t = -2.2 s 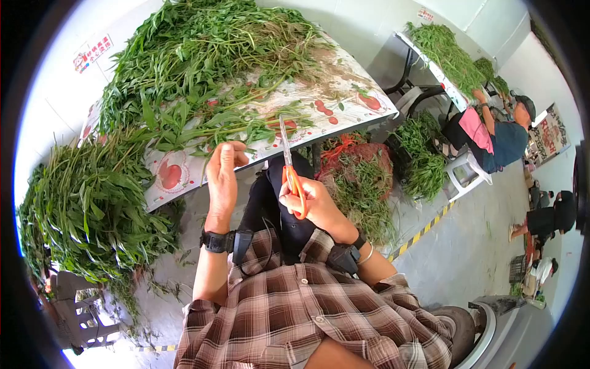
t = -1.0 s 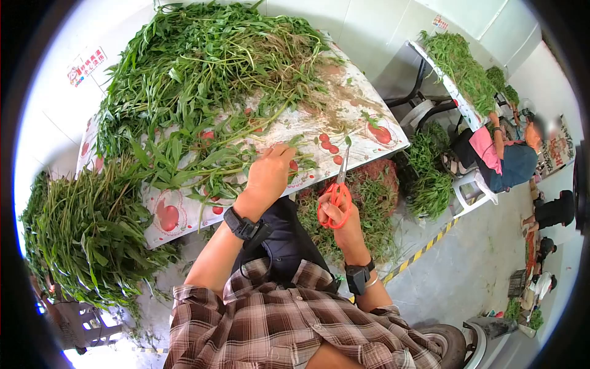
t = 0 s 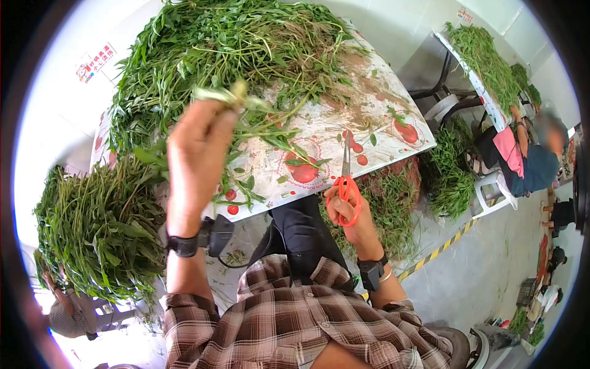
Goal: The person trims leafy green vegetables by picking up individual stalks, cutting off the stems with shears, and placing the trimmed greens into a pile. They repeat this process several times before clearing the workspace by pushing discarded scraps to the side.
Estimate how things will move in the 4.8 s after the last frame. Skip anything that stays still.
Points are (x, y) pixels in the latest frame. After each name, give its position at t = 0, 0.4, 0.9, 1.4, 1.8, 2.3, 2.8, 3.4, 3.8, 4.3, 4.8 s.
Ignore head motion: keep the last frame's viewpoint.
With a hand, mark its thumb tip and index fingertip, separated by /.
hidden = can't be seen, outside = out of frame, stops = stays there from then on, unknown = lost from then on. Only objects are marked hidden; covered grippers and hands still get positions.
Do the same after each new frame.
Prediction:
orange-handled scissors: (346, 181) (342, 202) (312, 200) (313, 191) (331, 192) (316, 196) (271, 204) (250, 201) (249, 199) (265, 198) (320, 183)
bunch of leafy green stalks: (205, 125) (223, 153) (218, 155) (217, 157) (197, 146) (189, 121) (204, 158) (203, 177) (203, 177) (156, 199) (231, 166)
left hand: (232, 114)/(233, 102) (286, 154)/(284, 148) (283, 155)/(280, 151) (280, 160)/(280, 154) (254, 152)/(252, 142) (76, 184)/(100, 162) (133, 180)/(150, 188) (137, 198)/(155, 205) (136, 200)/(155, 208) (118, 200)/(134, 208) (242, 168)/(253, 158)
right hand: (337, 198)/(329, 193) (352, 234)/(321, 218) (312, 226)/(300, 227) (308, 209)/(303, 215) (325, 209)/(317, 217) (338, 223)/(295, 216) (287, 218)/(264, 229) (253, 213)/(245, 223) (255, 208)/(246, 223) (263, 206)/(266, 223) (319, 189)/(308, 203)

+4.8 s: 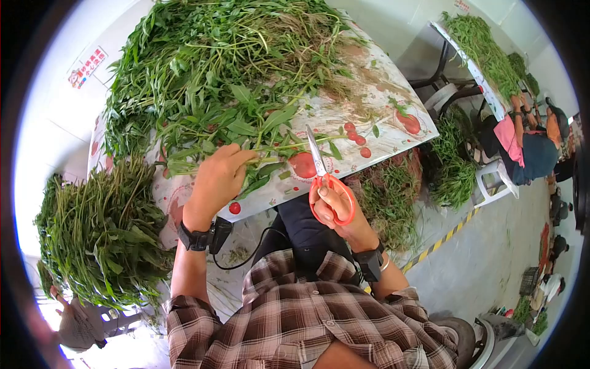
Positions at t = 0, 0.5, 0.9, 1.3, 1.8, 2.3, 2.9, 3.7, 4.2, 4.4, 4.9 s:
orange-handled scissors: (324, 178) (342, 176) (347, 176) (352, 179) (307, 188) (250, 210) (229, 208) (314, 188) stops
bunch of leafy green stalks: (230, 164) (249, 150) (258, 150) (266, 121) (179, 170) (163, 203) (155, 226) (223, 172) (188, 153) (196, 188) (145, 149)
left hand: (243, 165)/(253, 155) (263, 152)/(267, 138) (307, 142)/(310, 132) (284, 116)/(284, 105) (142, 153)/(151, 146) (130, 194)/(136, 186) (138, 217)/(141, 210) (235, 173)/(237, 162) (180, 161)/(177, 157) (188, 191)/(189, 183) (140, 161)/(144, 147)
right hand: (323, 185)/(313, 200) (353, 177)/(329, 194) (356, 178)/(334, 194) (361, 180)/(338, 196) (322, 203)/(284, 205) (267, 222)/(247, 234) (232, 221)/(232, 232) (315, 197)/(306, 211) stops

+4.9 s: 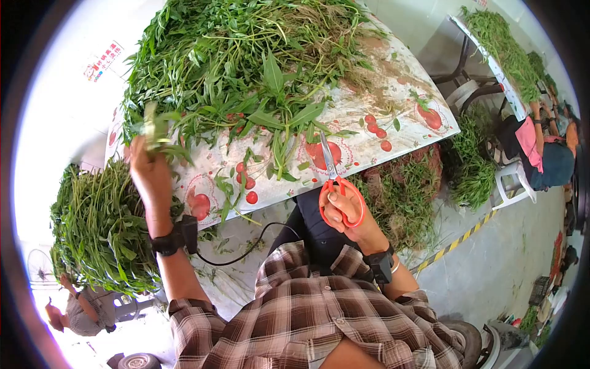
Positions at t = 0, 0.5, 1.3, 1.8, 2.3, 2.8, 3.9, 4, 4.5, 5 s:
orange-handled scissors: (334, 180) (349, 182) (345, 183) (327, 180) (297, 177) (296, 170) (319, 169) (305, 185) (297, 192) (306, 180)
bunch of leafy green stalks: (162, 138) (273, 144) (216, 105) (230, 129) (251, 146) (265, 156) (262, 160) (261, 161) (260, 172) (265, 171)
left hand: (157, 149)/(161, 136) (273, 147)/(289, 139) (211, 78)/(210, 79) (236, 100)/(238, 97) (262, 130)/(260, 124) (279, 142)/(274, 136) (266, 152)/(267, 146) (264, 152)/(263, 147) (267, 161)/(265, 155) (274, 162)/(269, 159)
right hand: (332, 191)/(324, 204) (348, 193)/(337, 204) (342, 195)/(333, 204) (348, 204)/(309, 206) (334, 203)/(283, 209) (312, 197)/(282, 198) (327, 196)/(304, 201) (311, 220)/(293, 212) (302, 221)/(293, 219) (307, 195)/(298, 207)

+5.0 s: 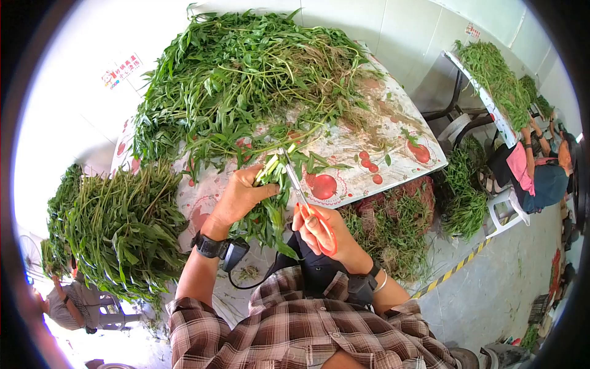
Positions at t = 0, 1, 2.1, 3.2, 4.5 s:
orange-handled scissors: (305, 205) (313, 199) (334, 198) (354, 198) (349, 201)
bunch of leafy green stalks: (269, 196) (174, 174) (108, 213) hidden hidden
left hand: (278, 189)/(273, 186) (166, 169)/(166, 154) (121, 180)/(113, 168) (193, 170)/(183, 146) (245, 180)/(233, 161)
right hand: (305, 216)/(296, 228) (322, 204)/(304, 221) (332, 204)/(320, 219) (353, 203)/(338, 216) (347, 205)/(334, 217)

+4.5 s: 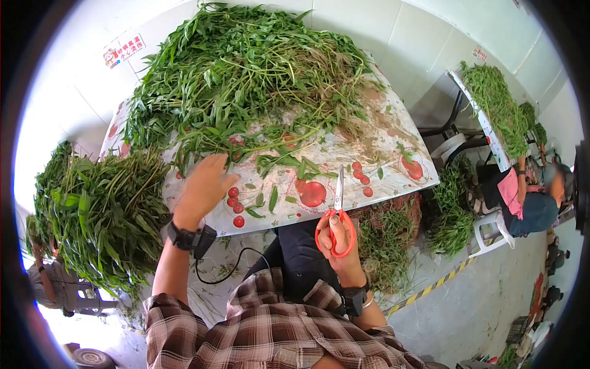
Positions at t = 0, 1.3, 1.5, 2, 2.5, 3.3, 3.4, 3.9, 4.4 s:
orange-handled scissors: (338, 211) (337, 213) (337, 213) (321, 216) stops
long leafy green stalk: (249, 148) (249, 148) (249, 148) (249, 148) (249, 158) (243, 156) (244, 160) stops
loose leaf scraps: (262, 200) (288, 196) (291, 200) (285, 201) stops
left hand: (234, 178)/(224, 157) (306, 200)/(281, 166) (286, 198)/(272, 168) (237, 174)/(231, 149) (238, 163)/(239, 146) (234, 165)/(233, 153) (236, 168)/(234, 156) (238, 171)/(236, 161) (240, 173)/(237, 162)

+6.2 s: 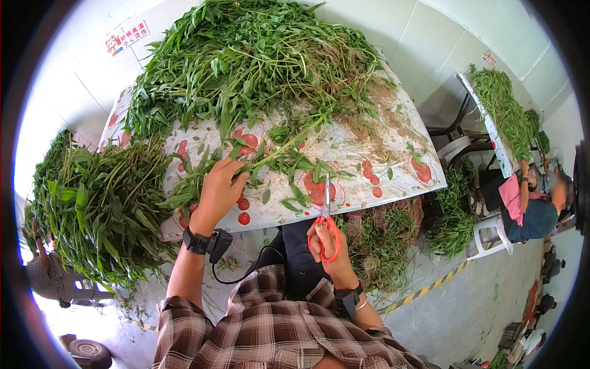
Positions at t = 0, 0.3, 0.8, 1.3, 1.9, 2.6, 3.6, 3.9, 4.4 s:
long leafy green stalk: (252, 165) (251, 168) (251, 163) (252, 169) (253, 171) (253, 173) (254, 176) (254, 176) (237, 176)
left hand: (246, 176)/(243, 166) (244, 178)/(241, 169) (242, 173)/(240, 164) (245, 178)/(242, 169) (247, 182)/(243, 172) (249, 183)/(245, 174) (249, 185)/(246, 176) (249, 185)/(246, 176) (224, 191)/(224, 182)

